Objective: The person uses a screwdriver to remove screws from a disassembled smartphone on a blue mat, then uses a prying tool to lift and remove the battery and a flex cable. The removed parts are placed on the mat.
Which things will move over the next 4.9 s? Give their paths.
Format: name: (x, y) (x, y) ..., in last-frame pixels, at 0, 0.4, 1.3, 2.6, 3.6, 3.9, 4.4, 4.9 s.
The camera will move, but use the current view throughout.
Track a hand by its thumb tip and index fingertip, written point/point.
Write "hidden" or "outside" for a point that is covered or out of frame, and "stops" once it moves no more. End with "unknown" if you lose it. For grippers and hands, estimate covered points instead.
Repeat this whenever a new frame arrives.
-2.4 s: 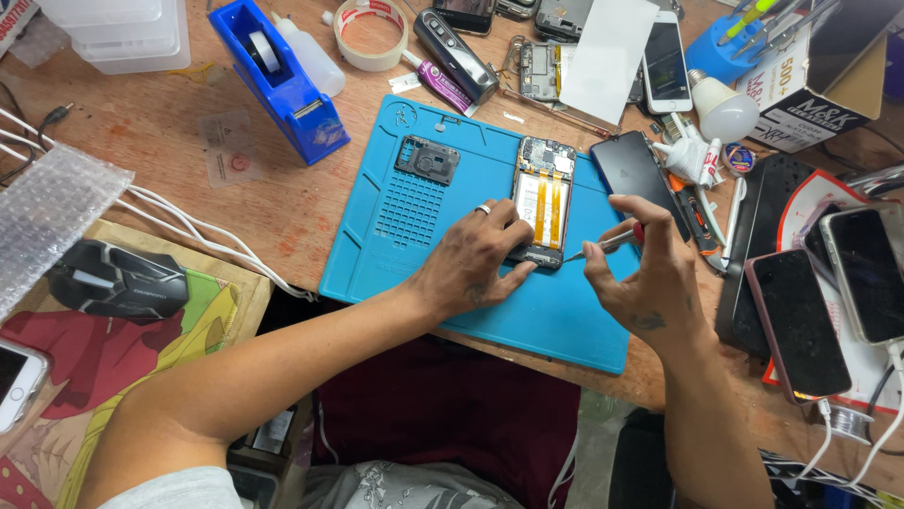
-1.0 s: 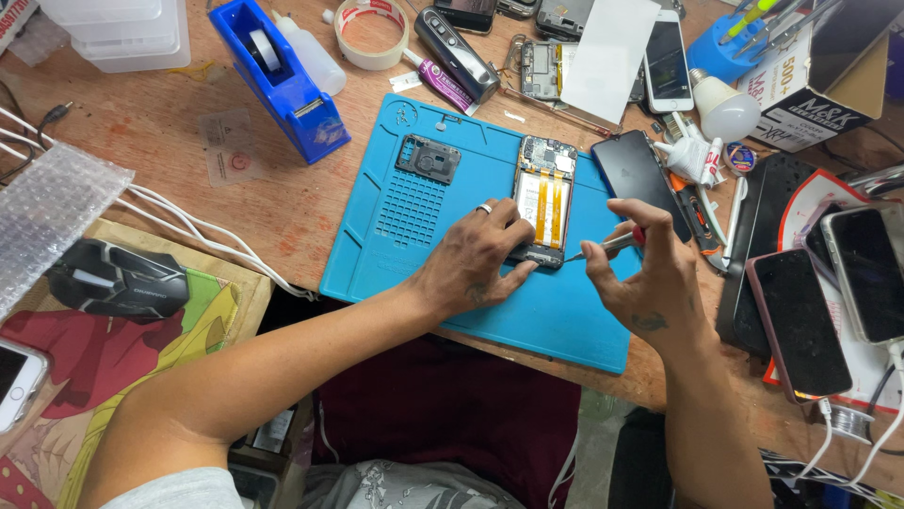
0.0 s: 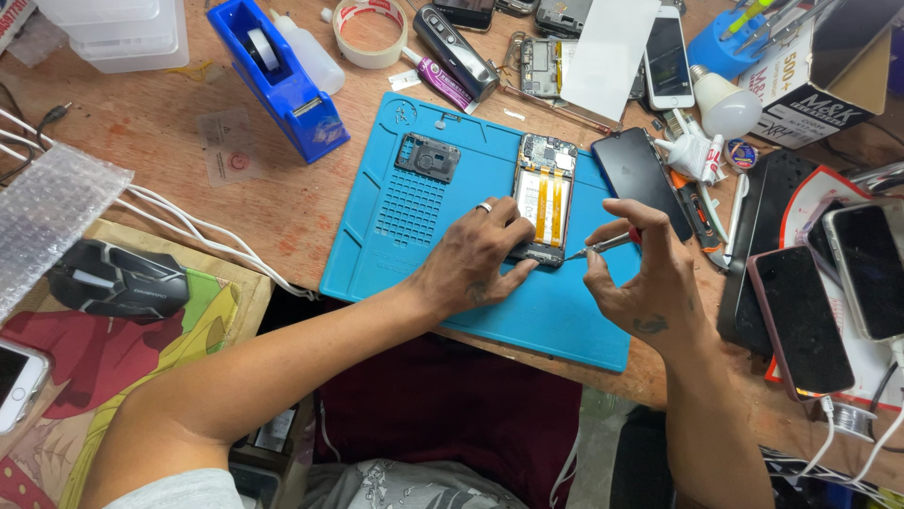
precision screwdriver with red cap: (607, 245) (610, 242) (624, 238) (635, 237) (632, 237) (627, 236) (631, 238) (668, 245)
left hand: (530, 267)/(522, 239) (530, 266)/(522, 238) (549, 264)/(545, 251) (543, 271)/(558, 257) (494, 177)/(481, 202) (407, 106)/(398, 107) (412, 104)/(409, 101) (532, 266)/(517, 236)
right hand: (588, 254)/(611, 206) (586, 243)/(619, 199) (609, 242)/(649, 194) (615, 241)/(660, 192) (616, 239)/(660, 188) (611, 239)/(652, 188) (617, 240)/(659, 191) (663, 245)/(672, 190)

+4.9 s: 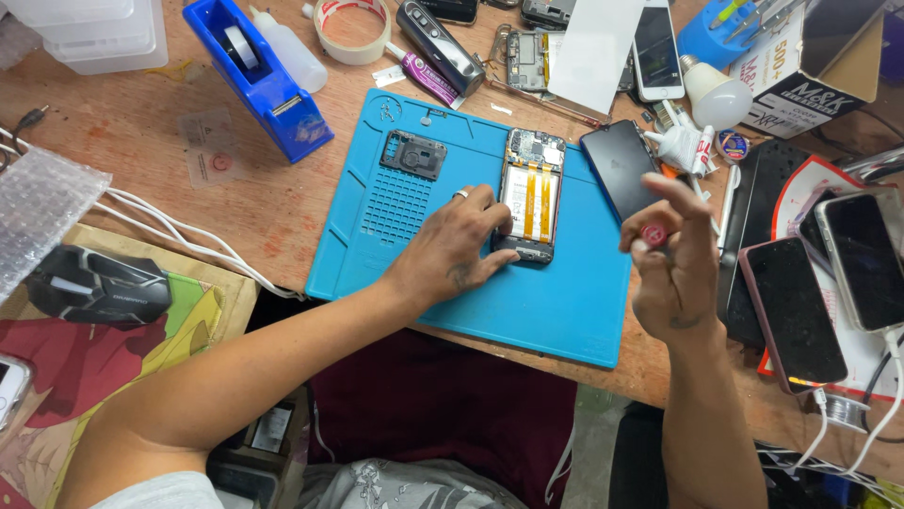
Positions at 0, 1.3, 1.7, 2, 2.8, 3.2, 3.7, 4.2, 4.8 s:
precision screwdriver with red cap: (651, 238) (559, 245) (563, 254) (595, 232) (588, 229) (601, 214) (590, 215) hidden hidden
narrow black speaker cover: (527, 252) (518, 245) (526, 248) (435, 188) (406, 186) stops
left hand: (516, 262)/(500, 232) (512, 262)/(502, 228) (515, 261)/(511, 242) (425, 174)/(425, 174) (396, 173)/(376, 165) (504, 242)/(487, 227) (506, 258)/(498, 226) stops
right hand: (646, 238)/(653, 182) (531, 267)/(555, 240) (537, 265)/(557, 246) (557, 232)/(574, 218) (564, 230)/(573, 210) (587, 219)/(600, 197) (579, 216)/(591, 193) (545, 216)/(545, 207) (558, 187)/(566, 180)

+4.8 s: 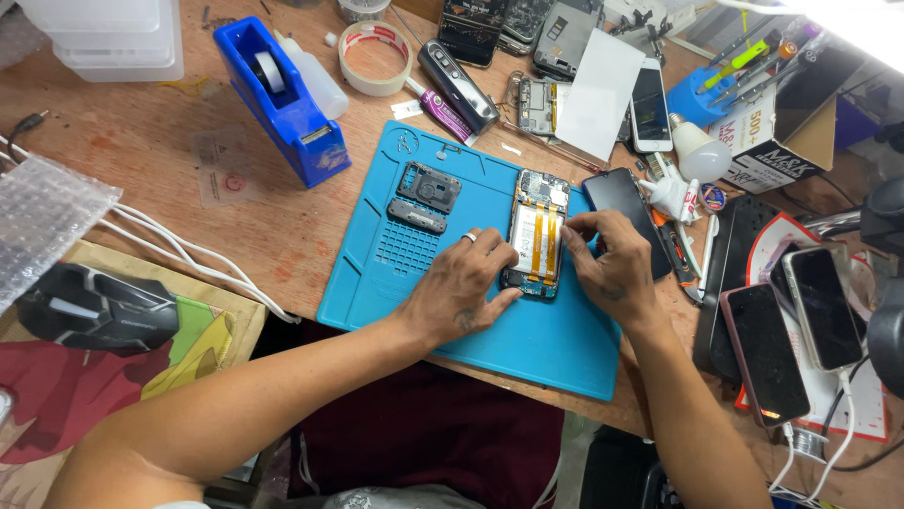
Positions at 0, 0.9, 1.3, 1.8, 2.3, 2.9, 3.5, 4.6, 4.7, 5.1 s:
right hand: (566, 230)/(573, 223) (537, 202)/(537, 197) (535, 204)/(540, 202) (545, 191)/(547, 188) (569, 255)/(574, 245) (543, 286)/(548, 276) (537, 286)/(540, 274) (542, 282)/(538, 270) (551, 273)/(550, 262) (559, 242)/(562, 226)

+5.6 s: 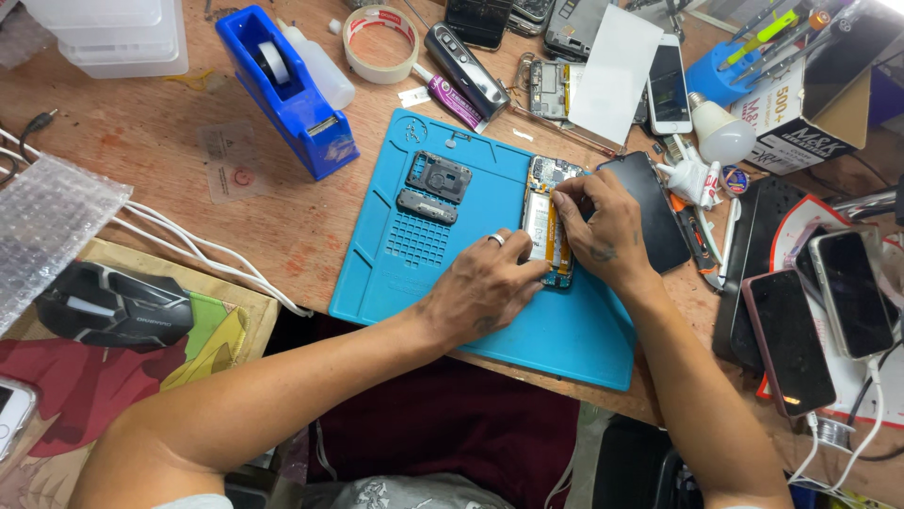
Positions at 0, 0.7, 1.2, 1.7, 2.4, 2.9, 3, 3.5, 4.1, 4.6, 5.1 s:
orange flex cable: (551, 232) (551, 234) (558, 244) (543, 302) (396, 257) stops
left hand: (537, 287)/(539, 269) (534, 289)/(534, 271) (533, 269)/(534, 259) (458, 129)/(466, 119) (415, 49)/(427, 42) (426, 70)/(438, 60) (430, 74)/(441, 64) (453, 113)/(461, 101) (530, 306)/(538, 291) stops
right hand: (555, 195)/(562, 190) (554, 190)/(565, 192) (555, 198)/(573, 201) (562, 243)/(560, 233) (409, 217)/(402, 204) (414, 220)/(410, 204) (411, 221)/(409, 203) (463, 203)/(469, 192) (593, 181)/(599, 176) (577, 197)/(581, 191) (566, 193)/(578, 193)

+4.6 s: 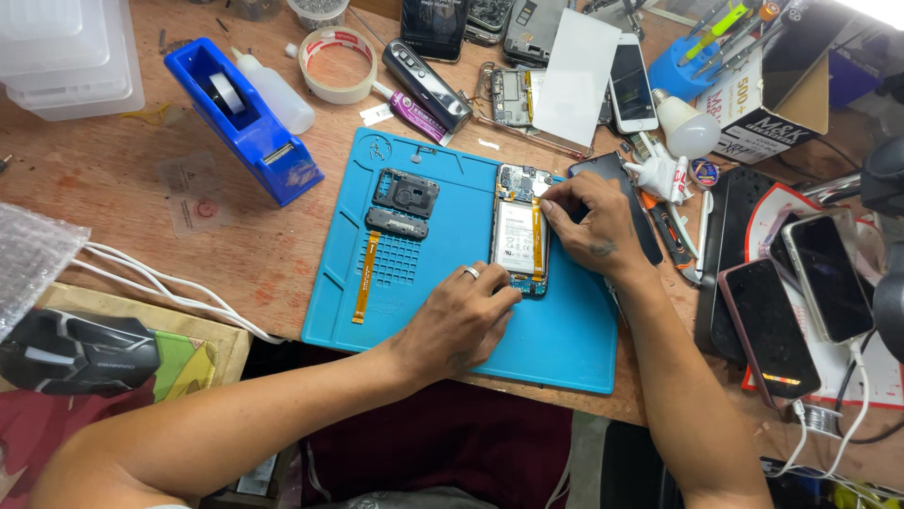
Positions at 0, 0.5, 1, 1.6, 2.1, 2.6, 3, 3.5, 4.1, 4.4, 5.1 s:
right hand: (544, 205)/(548, 199) (534, 201)/(546, 200) (542, 194)/(554, 190) (533, 284)/(538, 272) (534, 284)/(536, 275) (533, 284)/(534, 274) (531, 283)/(536, 275) (529, 283)/(536, 275) (542, 259)/(541, 247) (542, 285)/(540, 268) (533, 290)/(533, 280)

